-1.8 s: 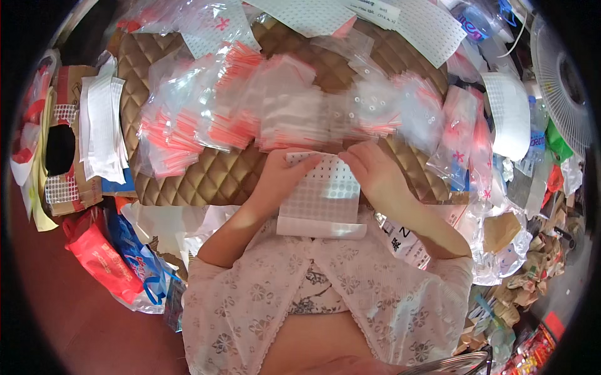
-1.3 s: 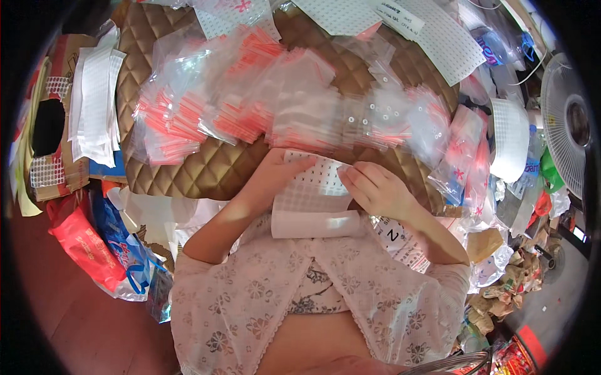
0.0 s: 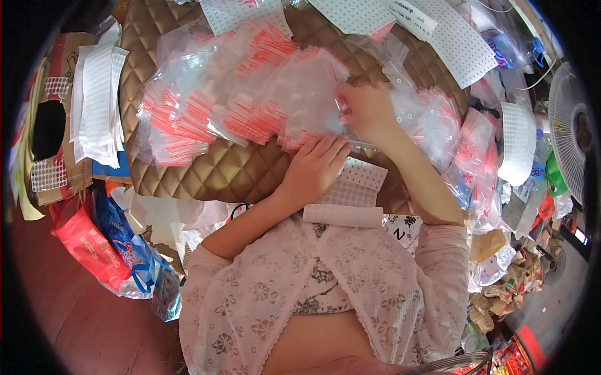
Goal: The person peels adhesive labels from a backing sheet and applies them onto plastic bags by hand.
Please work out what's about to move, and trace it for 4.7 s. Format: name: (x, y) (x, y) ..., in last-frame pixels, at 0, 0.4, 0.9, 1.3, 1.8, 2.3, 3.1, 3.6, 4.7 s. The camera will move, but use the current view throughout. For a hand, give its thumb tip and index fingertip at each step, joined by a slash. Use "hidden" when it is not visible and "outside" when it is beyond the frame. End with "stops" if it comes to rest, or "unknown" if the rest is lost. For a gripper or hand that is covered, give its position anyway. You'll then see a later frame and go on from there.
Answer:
white backing sheet of small round labels: (351, 191) (352, 189) (343, 191) (346, 193) (337, 194) (330, 193) (365, 186) (363, 185) (359, 198)
left hand: (336, 167)/(343, 148) (339, 162)/(344, 146) (342, 159)/(344, 155) (337, 160)/(340, 169) (333, 161)/(330, 172) (323, 160)/(319, 165) (343, 170)/(351, 150) (342, 170)/(347, 151) (347, 167)/(352, 183)
right hand: (345, 119)/(344, 105) (343, 117)/(350, 106) (355, 161)/(351, 147) (358, 171)/(349, 157) (358, 178)/(343, 156) (357, 184)/(341, 172) (349, 111)/(350, 95) (350, 110)/(353, 94) (361, 169)/(360, 162)

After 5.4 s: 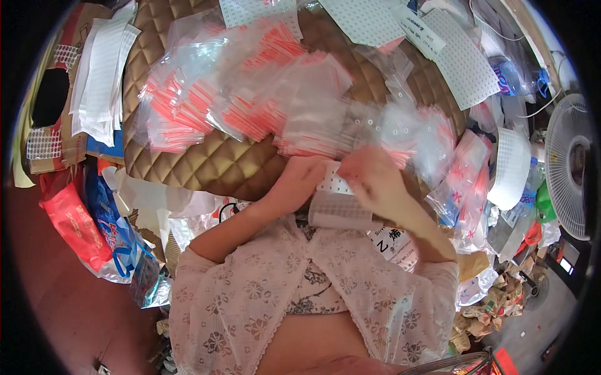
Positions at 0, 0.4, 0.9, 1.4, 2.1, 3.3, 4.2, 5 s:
white backing sheet of small round labels: (339, 197) (361, 190) (359, 189) (355, 200) (354, 201) (350, 197) (372, 206) (368, 212)
left hand: (327, 171)/(332, 174) (328, 168)/(339, 153) (322, 168)/(328, 159) (337, 158)/(335, 158) (365, 178)/(373, 168) (351, 177)/(355, 171) (383, 189)/(380, 189) (384, 200)/(382, 197)
right hand: (350, 172)/(343, 164) (355, 114)/(360, 95) (358, 135)/(362, 117) (382, 176)/(383, 175) (390, 183)/(391, 175) (379, 184)/(378, 178) (451, 247)/(464, 238) (433, 329)/(465, 324)

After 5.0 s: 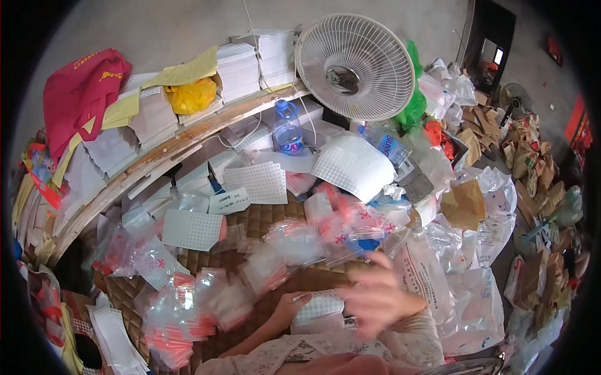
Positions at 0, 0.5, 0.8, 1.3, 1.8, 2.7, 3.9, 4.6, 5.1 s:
white backing sheet of small round labels: (317, 312) (329, 310) (329, 310) (329, 311) (320, 314) (274, 322) (264, 318) (279, 328) (267, 331)
left hand: (313, 297)/(317, 296) (322, 297)/(327, 294) (317, 293)/(323, 291) (316, 290)/(319, 289) (306, 296)/(311, 293) (259, 319)/(260, 313) (248, 305)/(249, 297) (265, 318)/(272, 314) (253, 318)/(259, 314)
right hand: (349, 329)/(344, 304) (351, 287)/(354, 283) (347, 291)/(352, 286) (344, 293)/(355, 287) (337, 287)/(344, 275) (280, 360)/(269, 347) (269, 286)/(260, 280) (281, 307)/(268, 307) (280, 314)/(261, 311)

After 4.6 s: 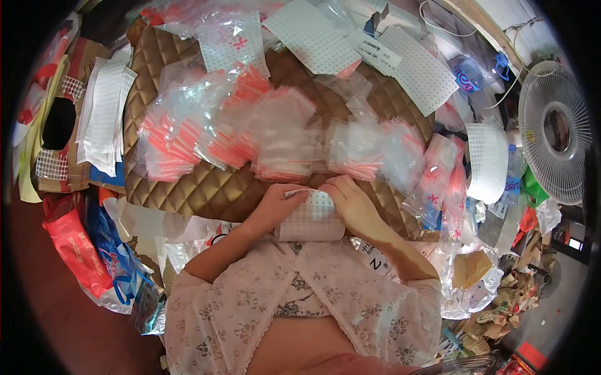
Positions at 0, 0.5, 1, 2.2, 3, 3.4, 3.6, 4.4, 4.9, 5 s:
white backing sheet of small round labels: (312, 217) (298, 212) (299, 208) (320, 209) (318, 207) (315, 205) (311, 206) (308, 203) (310, 214) (310, 214)
left hand: (307, 195)/(314, 194) (297, 188)/(304, 186) (292, 188)/(297, 180) (305, 192)/(315, 173) (299, 196)/(310, 175) (301, 195)/(311, 177) (301, 187)/(302, 176) (293, 173)/(300, 170) (300, 189)/(311, 192) (300, 192)/(311, 195)
right hand: (334, 201)/(324, 190) (328, 206)/(314, 188) (326, 151)/(321, 148) (326, 138)/(324, 121) (318, 137)/(315, 123) (316, 140)/(318, 129) (315, 153)/(317, 144) (345, 178)/(349, 162) (311, 191)/(308, 181) (312, 193)/(307, 183)

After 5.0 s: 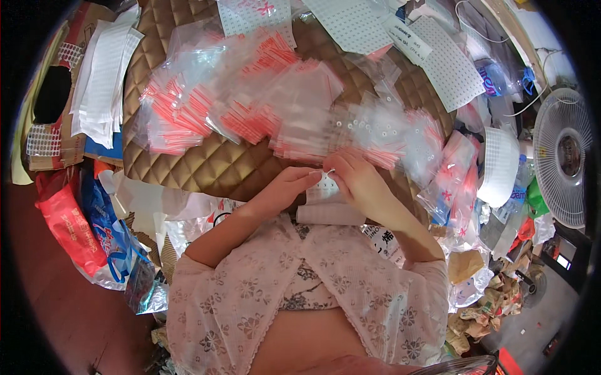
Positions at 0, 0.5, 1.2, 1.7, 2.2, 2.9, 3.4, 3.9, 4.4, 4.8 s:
white backing sheet of small round labels: (328, 199) (331, 191) (339, 196) (336, 191) (339, 193) (332, 196) (348, 189) (327, 181) (337, 186) (341, 184)
left hand: (320, 175)/(329, 178) (310, 175)/(317, 159) (316, 177)/(329, 158) (311, 176)/(320, 156) (321, 171)/(326, 164) (313, 174)/(315, 173) (317, 171)/(321, 160) (301, 157)/(304, 154) (97, 265)/(94, 217) (137, 288)/(125, 215)
right hand: (332, 177)/(329, 167) (334, 142)/(335, 126) (350, 122)/(356, 106) (339, 114)/(339, 100) (344, 141)/(348, 128) (334, 161)/(331, 152) (334, 127)/(340, 111) (353, 172)/(355, 155) (367, 177)/(372, 167) (373, 174)/(378, 166)

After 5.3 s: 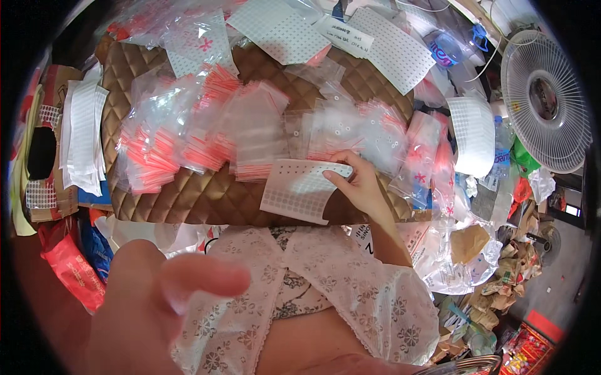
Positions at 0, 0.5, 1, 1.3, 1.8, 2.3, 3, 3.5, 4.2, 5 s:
white backing sheet of small round labels: (300, 189) (295, 191) (297, 182) (302, 187) (295, 193) (292, 195) (295, 192) (302, 197) (289, 205) (296, 204)
left hand: (88, 261)/(75, 218) (79, 243)/(65, 209) (285, 171)/(277, 136) (285, 168)/(282, 150) (294, 153)/(291, 147) (302, 166)/(299, 158) (298, 168)/(295, 162) (299, 168)/(298, 162) (281, 180)/(290, 172) (282, 185)/(283, 169)
right hand: (327, 174)/(330, 163) (321, 175)/(325, 163) (325, 159)/(329, 152) (330, 156)/(334, 156) (306, 169)/(313, 144) (307, 170)/(311, 161) (327, 164)/(330, 162) (325, 165)/(321, 155) (315, 178)/(311, 168) (300, 141)/(296, 127)

